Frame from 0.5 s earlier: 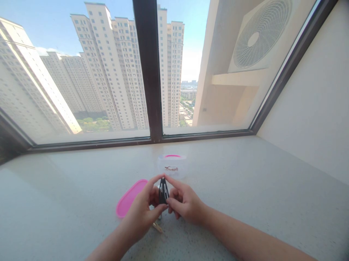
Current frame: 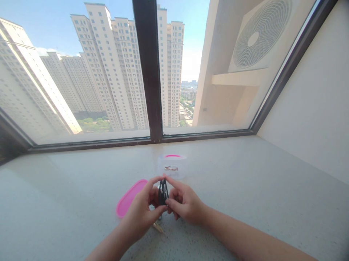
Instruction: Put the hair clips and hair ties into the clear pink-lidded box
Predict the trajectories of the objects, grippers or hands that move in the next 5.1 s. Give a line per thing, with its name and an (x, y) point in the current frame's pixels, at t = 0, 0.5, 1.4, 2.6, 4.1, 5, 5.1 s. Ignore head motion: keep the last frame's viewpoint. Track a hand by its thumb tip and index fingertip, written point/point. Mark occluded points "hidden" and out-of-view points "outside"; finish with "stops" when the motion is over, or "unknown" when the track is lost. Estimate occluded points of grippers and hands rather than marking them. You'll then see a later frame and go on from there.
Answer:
black snap hair clip: (162, 191) (161, 192) (162, 192) (160, 191) (165, 201) stops
black snap hair clip: (165, 191) (164, 192) (165, 192) (164, 191) (169, 201) stops
left hand: (168, 206)/(164, 179) (169, 204)/(163, 180) (170, 206)/(165, 181) (168, 204)/(162, 177) (169, 217)/(168, 185) stops
right hand: (166, 205)/(161, 176) (166, 205)/(167, 181) (165, 202)/(166, 183) (170, 190)/(164, 180) (167, 195)/(171, 204) (165, 196)/(167, 201) (165, 195)/(167, 200)

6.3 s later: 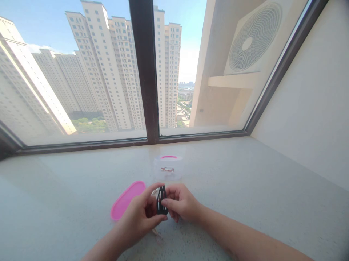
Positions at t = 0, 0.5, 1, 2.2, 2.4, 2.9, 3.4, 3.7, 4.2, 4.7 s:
black snap hair clip: (160, 201) (160, 200) (160, 201) (155, 193) (151, 191) (159, 200) (160, 201) stops
black snap hair clip: (164, 200) (163, 200) (164, 201) (159, 192) (156, 190) (164, 200) (164, 201) stops
left hand: (164, 216)/(163, 186) (164, 216)/(163, 186) (164, 217)/(164, 185) (162, 205)/(156, 177) (159, 201)/(150, 175) (166, 217)/(161, 183) (167, 219)/(161, 185) (168, 220)/(162, 185) (168, 223)/(164, 186) (167, 222)/(166, 187)
right hand: (160, 204)/(160, 205) (160, 209)/(163, 213) (161, 209)/(162, 212) (163, 198)/(165, 211) (163, 196)/(162, 211) (166, 203)/(157, 207) (163, 212)/(158, 211) (163, 214)/(158, 211) (163, 218)/(159, 214) (162, 218)/(159, 213)

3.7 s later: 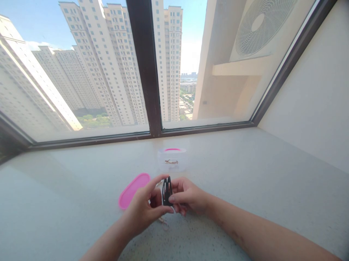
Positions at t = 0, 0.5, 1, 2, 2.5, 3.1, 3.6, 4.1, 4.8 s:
black snap hair clip: (165, 191) (165, 193) (166, 193) (155, 179) (156, 180) (155, 182) (157, 181) (159, 182) (159, 184)
left hand: (173, 208)/(166, 176) (173, 211)/(168, 177) (172, 210)/(170, 178) (162, 182)/(159, 168) (162, 183)/(164, 181) (163, 181)/(165, 181) (163, 181)/(164, 189) (165, 184)/(164, 182) (163, 184)/(163, 186)
right hand: (168, 203)/(163, 200) (168, 206)/(164, 203) (167, 206)/(164, 202) (167, 184)/(167, 192) (166, 182)/(167, 194) (165, 196)/(169, 198) (165, 195)/(170, 196) (168, 179)/(168, 186) (165, 190)/(165, 189)

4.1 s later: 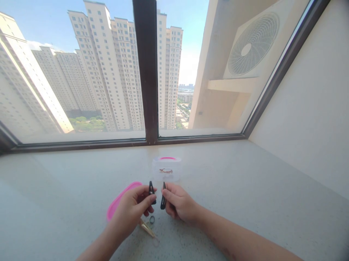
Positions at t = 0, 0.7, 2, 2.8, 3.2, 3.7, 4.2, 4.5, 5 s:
left hand: (158, 195)/(158, 193) (157, 195)/(156, 197) (158, 191)/(154, 200) (158, 193)/(155, 197) (158, 192)/(155, 198) (157, 192)/(157, 190) stops
right hand: (162, 189)/(161, 198) (158, 202)/(158, 201) (160, 205)/(157, 203) (161, 203)/(157, 202) (160, 204)/(157, 204) (160, 202)/(157, 200) stops

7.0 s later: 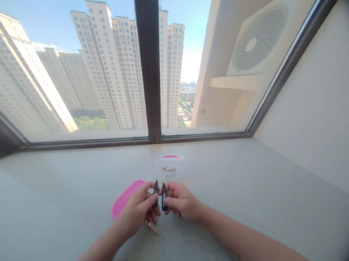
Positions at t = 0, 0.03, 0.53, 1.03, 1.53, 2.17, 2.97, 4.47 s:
left hand: (162, 193)/(161, 193) (162, 193)/(161, 193) (162, 193)/(162, 192) (161, 192)/(157, 200) (161, 191)/(158, 202) (161, 190)/(158, 199) (157, 186)/(158, 198) (164, 194)/(165, 187)
right hand: (163, 203)/(160, 196) (163, 203)/(160, 196) (164, 200)/(162, 193) (169, 202)/(165, 194) (163, 199)/(164, 194) (163, 197)/(162, 200) (160, 206)/(160, 203) (162, 197)/(160, 195)

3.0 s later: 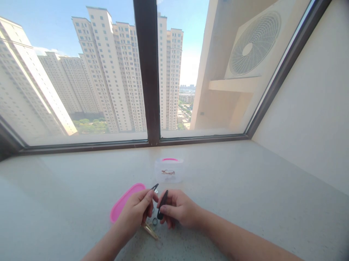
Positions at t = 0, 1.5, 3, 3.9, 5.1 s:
black snap hair clip: (152, 191) (153, 195) (162, 204) (155, 206) (168, 177)
black snap hair clip: (162, 205) (166, 198) (164, 204) (156, 206) (169, 176)
left hand: (157, 190)/(157, 202) (163, 197)/(164, 190) (163, 223)/(167, 193) (158, 208)/(161, 191) (146, 180)/(145, 181)
right hand: (159, 210)/(159, 207) (162, 201)/(160, 198) (159, 201)/(166, 217) (163, 204)/(167, 211) (174, 183)/(176, 190)

